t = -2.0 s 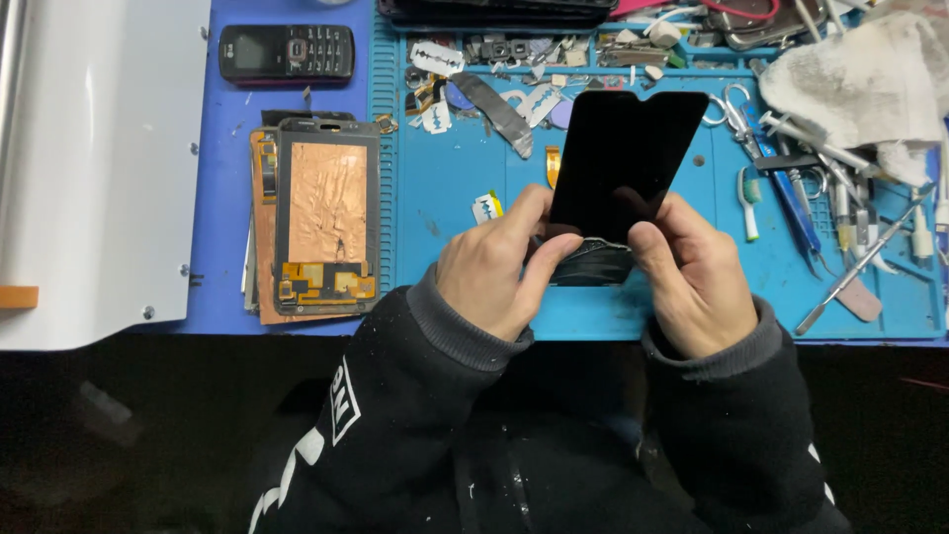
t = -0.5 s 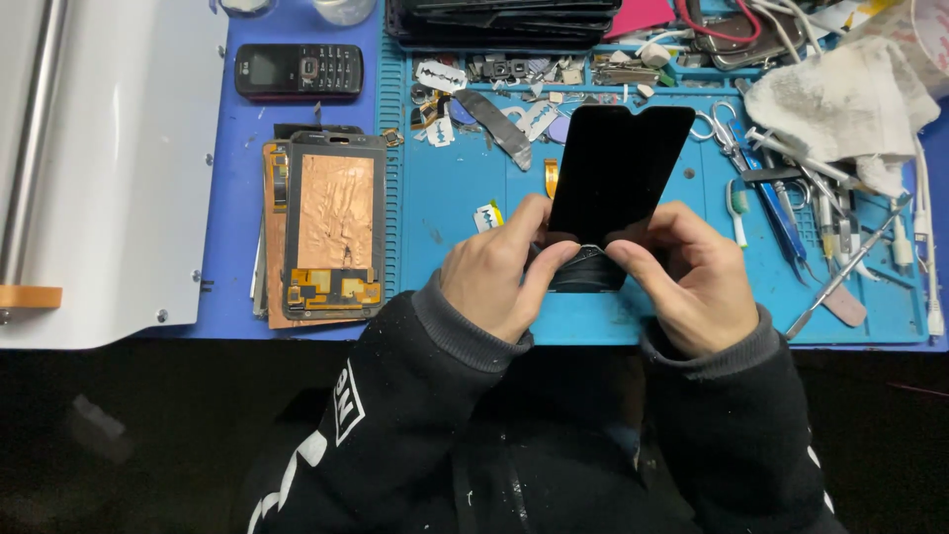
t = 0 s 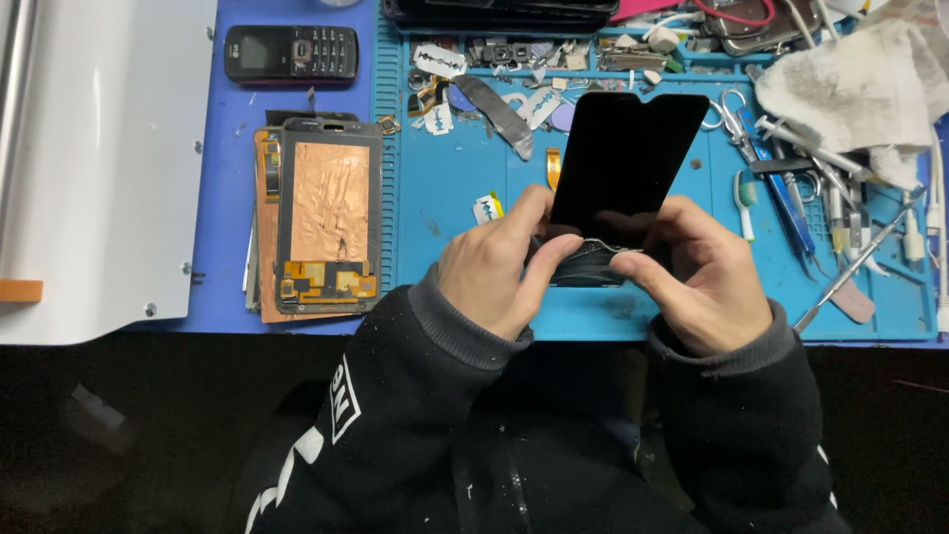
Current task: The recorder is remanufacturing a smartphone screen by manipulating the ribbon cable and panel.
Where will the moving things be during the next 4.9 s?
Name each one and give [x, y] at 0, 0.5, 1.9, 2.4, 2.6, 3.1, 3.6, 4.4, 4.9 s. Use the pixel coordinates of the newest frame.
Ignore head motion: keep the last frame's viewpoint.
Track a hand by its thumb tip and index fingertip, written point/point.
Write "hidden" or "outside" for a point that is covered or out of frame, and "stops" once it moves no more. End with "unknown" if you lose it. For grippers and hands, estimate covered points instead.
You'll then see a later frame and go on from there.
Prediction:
left hand: [572, 242]/[556, 226] [569, 243]/[557, 226] [569, 247]/[553, 232] [568, 245]/[555, 229] [569, 242]/[557, 224] [554, 232]/[551, 227] stops
right hand: [607, 259]/[614, 223] [617, 256]/[614, 234] [609, 241]/[602, 214] [592, 252]/[599, 218] [609, 232]/[599, 215] [585, 251]/[595, 218] [585, 249]/[596, 221] [582, 254]/[599, 218] [569, 245]/[592, 210]

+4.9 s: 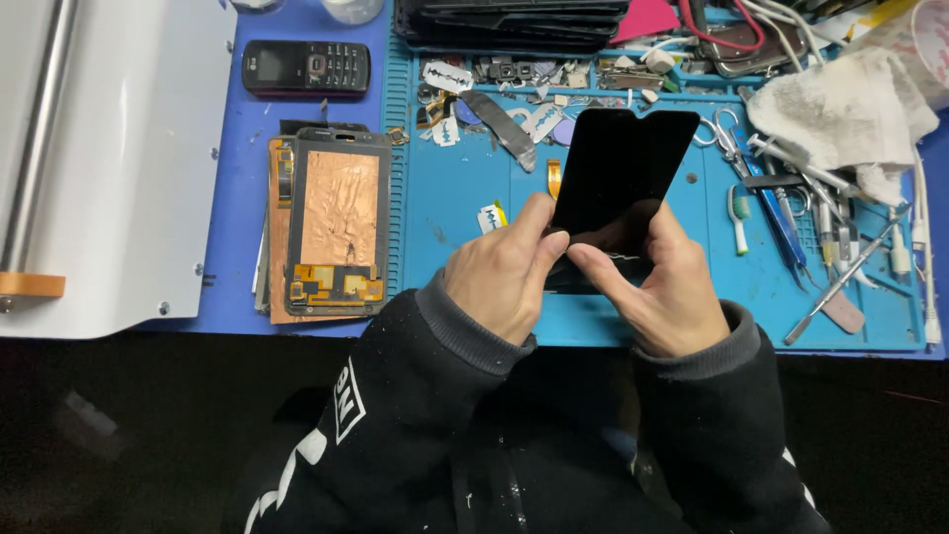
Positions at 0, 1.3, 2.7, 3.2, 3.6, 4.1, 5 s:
left hand: [558, 239]/[555, 236] [565, 248]/[553, 226] [552, 244]/[553, 238] [544, 264]/[558, 236] [539, 250]/[550, 240] [541, 267]/[561, 231] [549, 254]/[566, 223]
right hand: [571, 256]/[594, 222] [564, 297]/[590, 214] stops

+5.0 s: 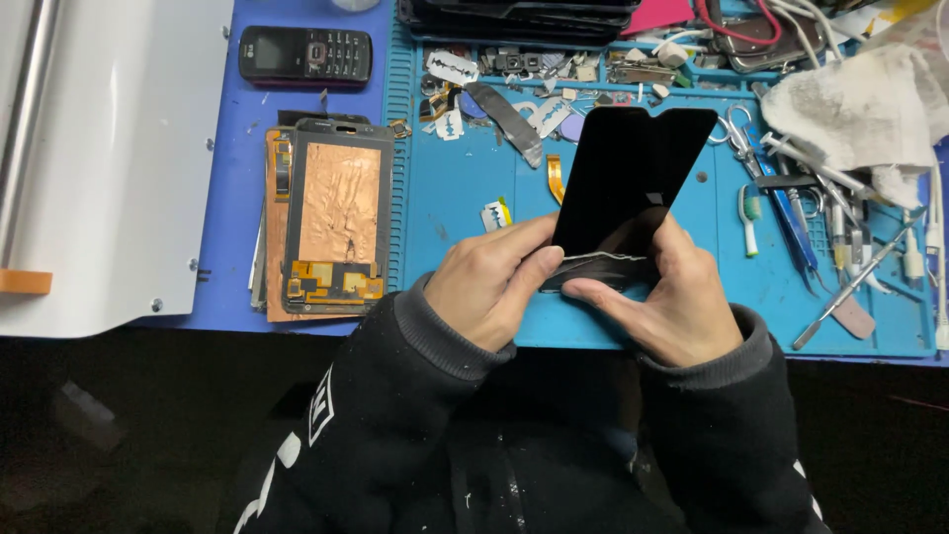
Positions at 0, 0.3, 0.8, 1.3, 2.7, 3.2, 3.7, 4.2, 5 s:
left hand: [551, 255]/[569, 223] [546, 258]/[562, 225] [546, 255]/[564, 224] [546, 278]/[562, 230] [542, 293]/[561, 225] [557, 266]/[565, 227] [550, 269]/[561, 222] stops
right hand: [570, 297]/[600, 224] [569, 298]/[601, 219] [570, 303]/[601, 227] [569, 300]/[600, 223] [569, 271]/[624, 204] [574, 282]/[622, 191] [585, 262]/[617, 199] [582, 274]/[620, 189] [585, 262]/[621, 183]

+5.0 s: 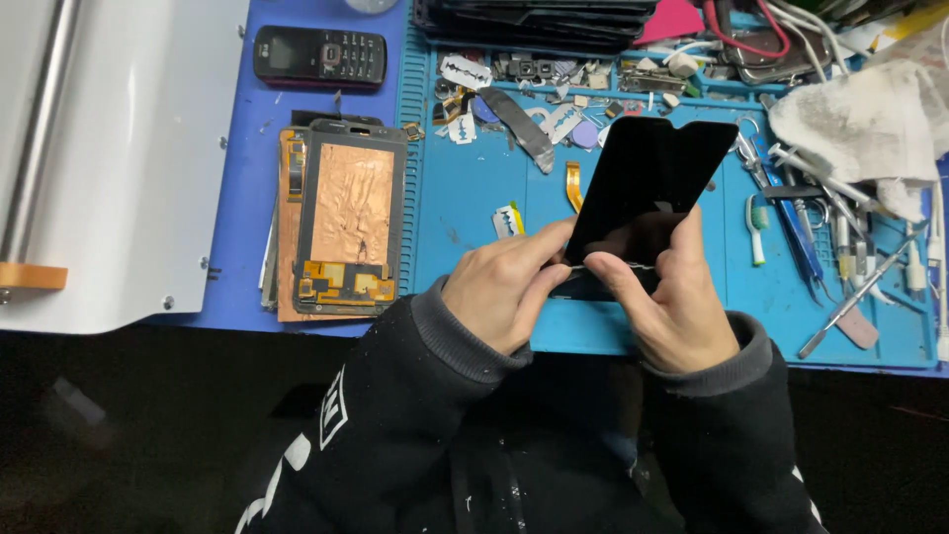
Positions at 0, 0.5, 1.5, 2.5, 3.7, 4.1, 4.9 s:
right hand: [593, 265]/[632, 186] [602, 266]/[630, 197] [611, 273]/[630, 191] [605, 270]/[620, 202] [613, 267]/[624, 191] [614, 271]/[623, 202] [602, 269]/[619, 206]

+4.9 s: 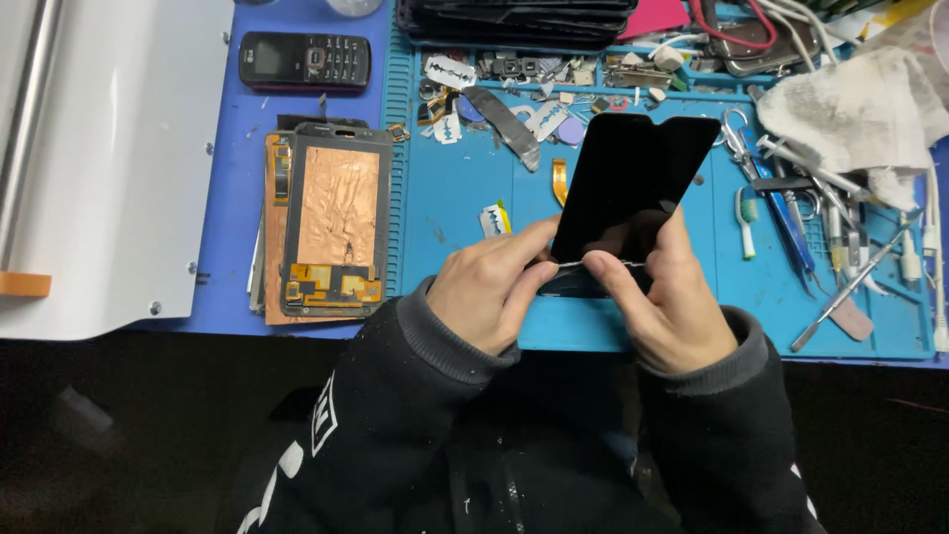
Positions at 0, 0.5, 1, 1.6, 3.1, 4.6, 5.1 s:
right hand: [594, 265]/[609, 201] [608, 260]/[612, 198] [600, 273]/[609, 200] [600, 290]/[609, 202] [604, 277]/[610, 215] [618, 280]/[616, 234] [618, 258]/[629, 263]

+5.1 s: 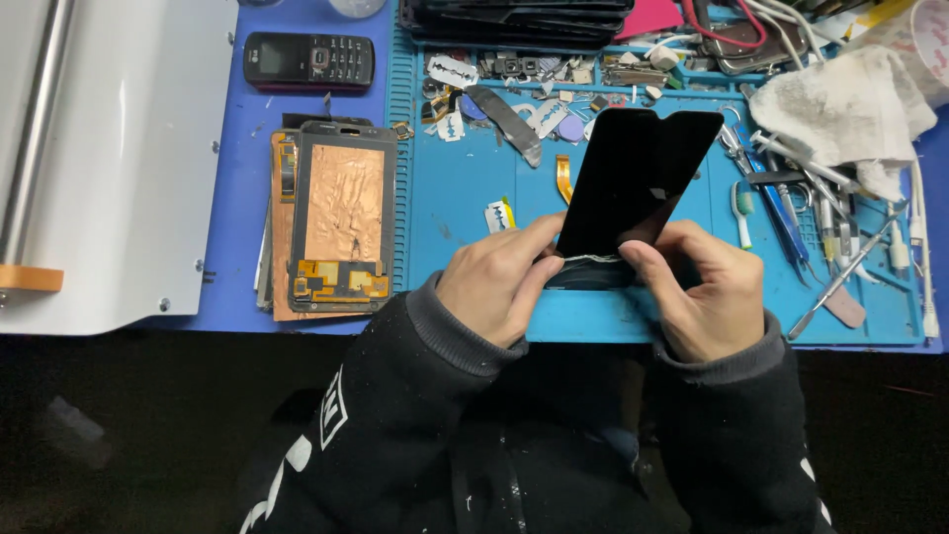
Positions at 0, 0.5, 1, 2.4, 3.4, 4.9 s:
right hand: [624, 249]/[635, 255] [639, 279]/[640, 245] [638, 264]/[640, 248] [655, 266]/[649, 265] [645, 268]/[640, 250] [645, 268]/[639, 246]

